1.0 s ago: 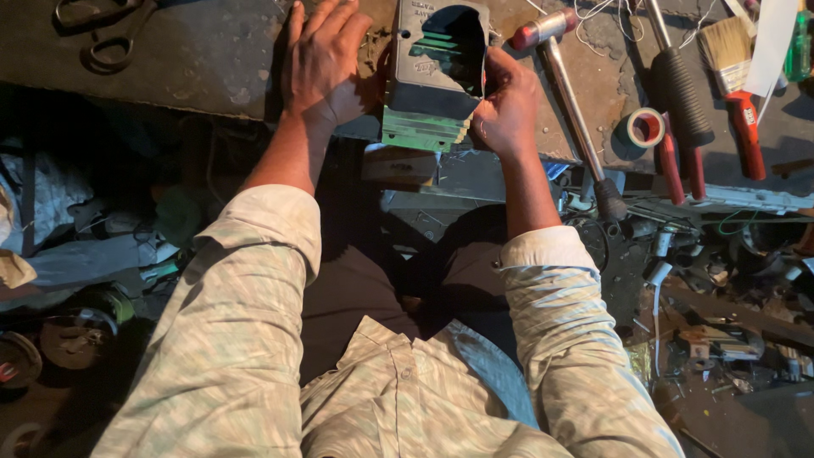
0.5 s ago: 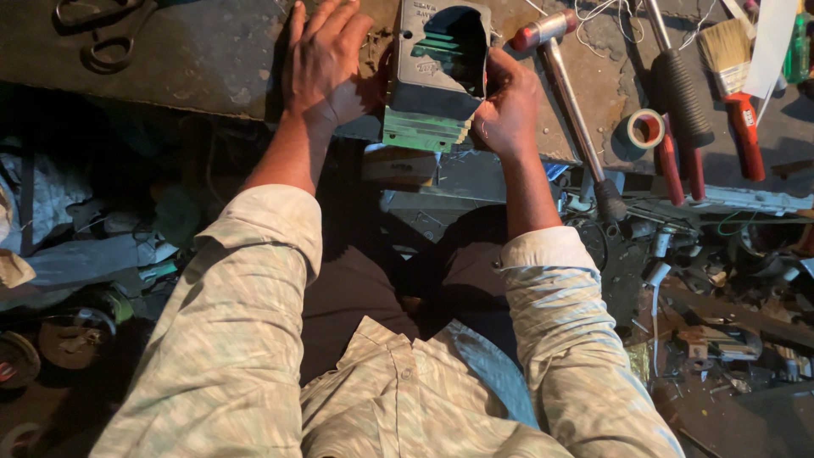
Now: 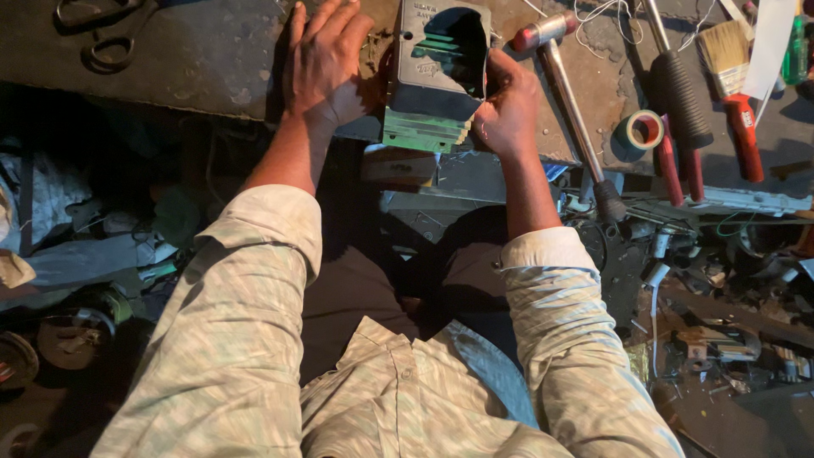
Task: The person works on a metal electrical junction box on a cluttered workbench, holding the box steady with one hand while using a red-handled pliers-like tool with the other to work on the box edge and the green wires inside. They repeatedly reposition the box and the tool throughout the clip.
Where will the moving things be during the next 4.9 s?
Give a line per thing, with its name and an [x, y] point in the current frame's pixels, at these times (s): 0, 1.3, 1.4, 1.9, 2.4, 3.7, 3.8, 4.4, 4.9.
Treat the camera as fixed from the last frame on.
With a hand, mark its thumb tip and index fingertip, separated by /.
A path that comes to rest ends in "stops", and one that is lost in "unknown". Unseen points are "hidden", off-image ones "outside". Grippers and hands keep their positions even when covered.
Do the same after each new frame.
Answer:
left hand: [391, 55]/[366, 20] [391, 51]/[366, 20] [389, 52]/[368, 18] [366, 46]/[366, 18] [377, 48]/[368, 19] [376, 49]/[364, 24] [363, 38]/[369, 16] [365, 46]/[366, 25] [363, 39]/[368, 18]

